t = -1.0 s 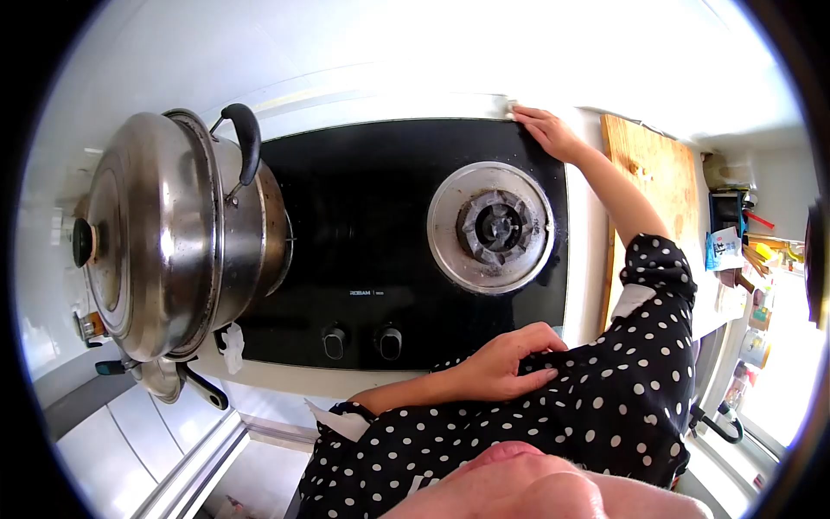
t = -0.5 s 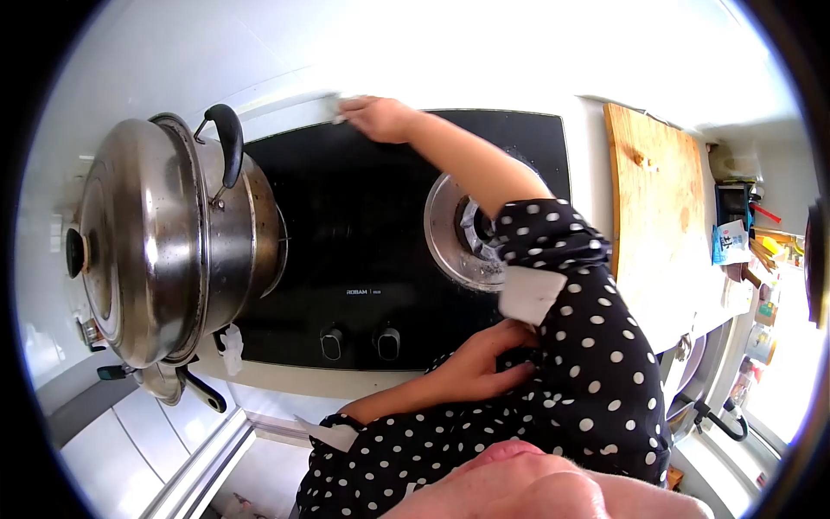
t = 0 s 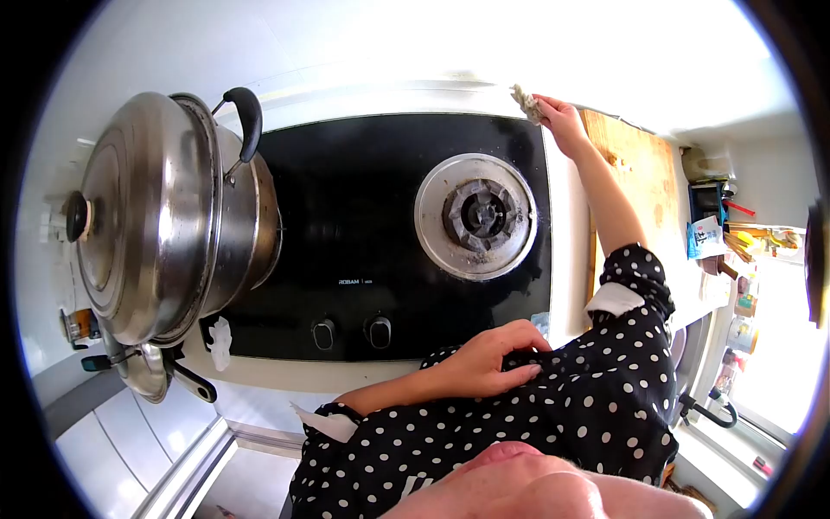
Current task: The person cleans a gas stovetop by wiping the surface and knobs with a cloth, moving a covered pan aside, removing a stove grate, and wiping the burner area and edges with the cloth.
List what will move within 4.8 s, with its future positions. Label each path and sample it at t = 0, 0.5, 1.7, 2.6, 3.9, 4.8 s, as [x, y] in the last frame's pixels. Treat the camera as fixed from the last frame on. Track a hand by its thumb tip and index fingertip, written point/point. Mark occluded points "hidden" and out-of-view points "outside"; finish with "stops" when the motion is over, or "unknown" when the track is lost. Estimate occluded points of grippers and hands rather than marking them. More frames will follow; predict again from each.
small crumpled off-white cloth: [527, 103] [462, 122] [498, 128] [539, 254] [537, 178] [527, 139]
left hand: [535, 370]/[547, 353] [510, 377]/[523, 360] [546, 393]/[559, 375] [575, 434]/[582, 419] [627, 401]/[655, 393] [620, 379]/[652, 366]
right hand: [539, 100]/[528, 97] [468, 150]/[455, 128] [507, 155]/[490, 133] [547, 276]/[537, 250] [538, 189]/[530, 182] [534, 162]/[524, 138]

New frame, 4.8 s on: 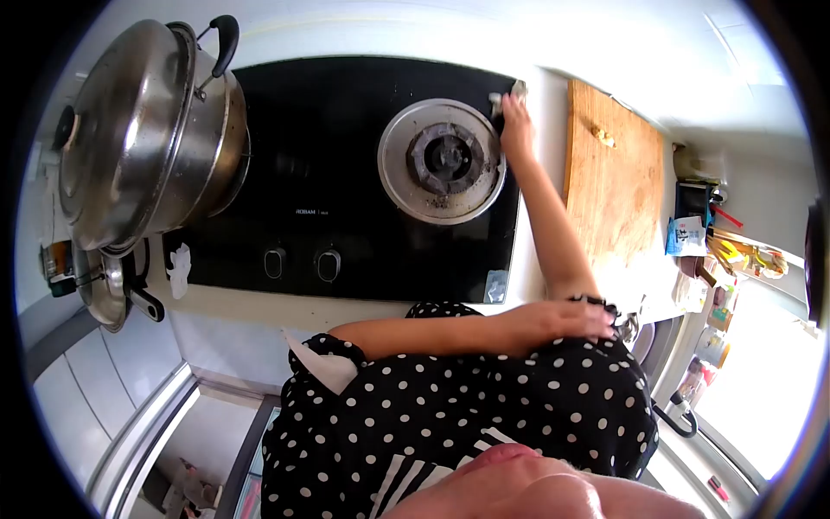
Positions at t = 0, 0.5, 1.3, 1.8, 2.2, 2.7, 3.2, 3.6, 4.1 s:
small crumpled off-white cloth: [508, 96] [482, 72] [475, 91] [493, 116] [488, 118] [489, 120] [512, 140] [495, 143] [485, 126]
left hand: [572, 343]/[609, 335] [570, 316]/[608, 298] [558, 332]/[607, 309] [555, 338]/[602, 318] [564, 337]/[607, 309] [561, 335]/[600, 313] [561, 378]/[569, 363] [583, 348]/[591, 332] [612, 298]/[616, 283]
right hand: [512, 119]/[505, 95] [485, 80]/[486, 78] [478, 111]/[470, 100] [493, 126]/[487, 117] [494, 133]/[485, 125] [491, 126]/[487, 119] [514, 139]/[511, 139] [497, 146]/[492, 135] [489, 117]/[484, 114]

